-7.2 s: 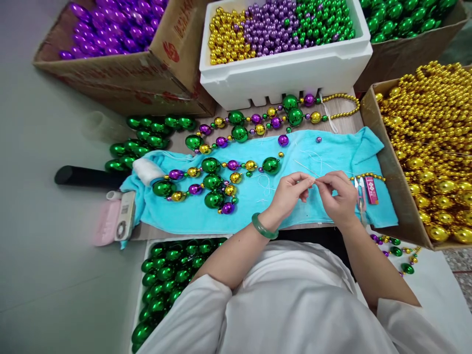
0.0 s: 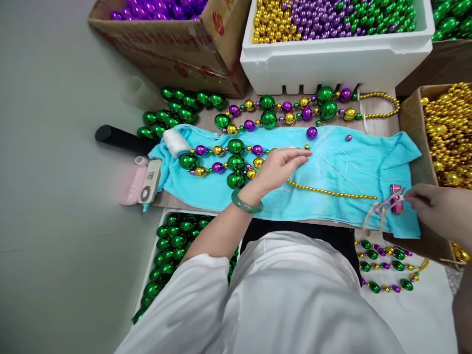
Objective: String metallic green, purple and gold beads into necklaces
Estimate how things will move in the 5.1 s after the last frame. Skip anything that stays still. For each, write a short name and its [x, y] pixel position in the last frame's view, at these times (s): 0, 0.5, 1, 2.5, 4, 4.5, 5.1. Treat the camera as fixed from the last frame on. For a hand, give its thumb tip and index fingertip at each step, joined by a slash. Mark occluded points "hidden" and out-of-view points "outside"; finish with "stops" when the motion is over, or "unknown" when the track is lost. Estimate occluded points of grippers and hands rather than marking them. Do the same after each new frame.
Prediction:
strand of small gold beads on white thread: [330, 193] [299, 193] [298, 190] [323, 202] [317, 192] [320, 194] [324, 196]
left hand: [308, 160]/[315, 157] [370, 197]/[369, 208] [361, 191]/[359, 201] [283, 178]/[283, 176] [269, 187]/[270, 187] [268, 189]/[270, 187] [270, 193]/[273, 188]

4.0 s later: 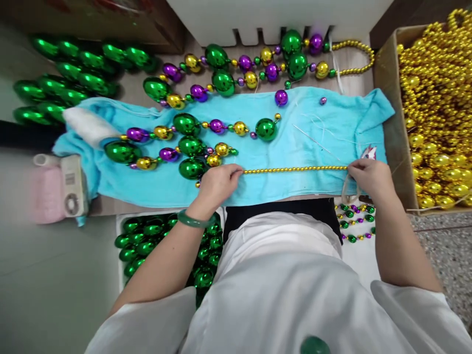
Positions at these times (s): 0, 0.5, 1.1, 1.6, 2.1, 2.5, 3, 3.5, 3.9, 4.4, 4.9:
strand of small gold beads on white thread: [294, 169] [298, 171] [302, 173] [305, 172] [305, 171] [302, 172] stops
left hand: [240, 172]/[242, 171] [238, 174]/[241, 172] [242, 178]/[244, 172] [248, 176]/[250, 171] [254, 175]/[256, 173] [272, 176]/[274, 172] [276, 177]/[276, 168] [279, 177]/[278, 166] [276, 173]/[276, 171] [286, 173]/[286, 171] [299, 172]/[299, 169]

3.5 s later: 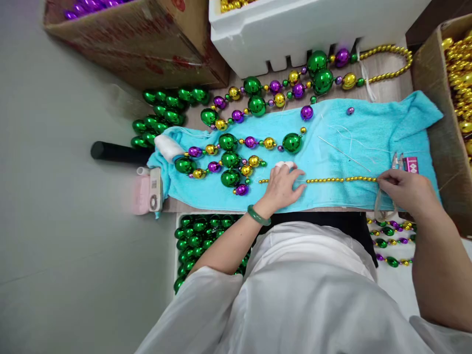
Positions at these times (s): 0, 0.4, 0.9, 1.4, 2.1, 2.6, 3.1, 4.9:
strand of small gold beads on white thread: [324, 180] [324, 180] [325, 180] [324, 180] [288, 179] [301, 177] [306, 172] [267, 179]
left hand: [304, 186]/[303, 175] [301, 182]/[301, 179] [311, 182]/[311, 180] [324, 181]/[324, 179] [322, 179]/[324, 176] [347, 179]/[344, 176] [353, 180]/[352, 172] [341, 186]/[341, 192]

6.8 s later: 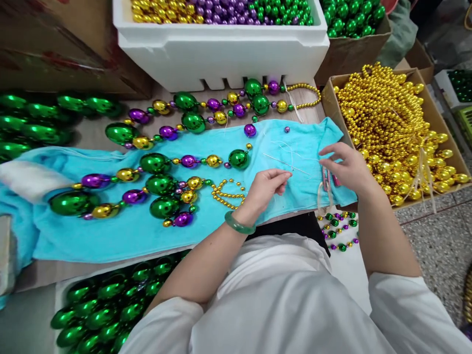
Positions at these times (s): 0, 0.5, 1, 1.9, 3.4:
strand of small gold beads on white thread: [227, 194] [223, 194] [216, 194] [229, 197] [202, 192]
scissors with pale handles: [325, 187] [324, 189] [358, 195] [294, 207] [298, 188]
left hand: [292, 176]/[291, 178] [276, 180]/[275, 181] [259, 168]/[260, 169] [283, 182]/[287, 183] [247, 201]/[256, 201]
right hand: [322, 162]/[321, 160] [327, 180]/[327, 174] [360, 204]/[364, 174] [295, 191]/[287, 194] [316, 131]/[312, 129]

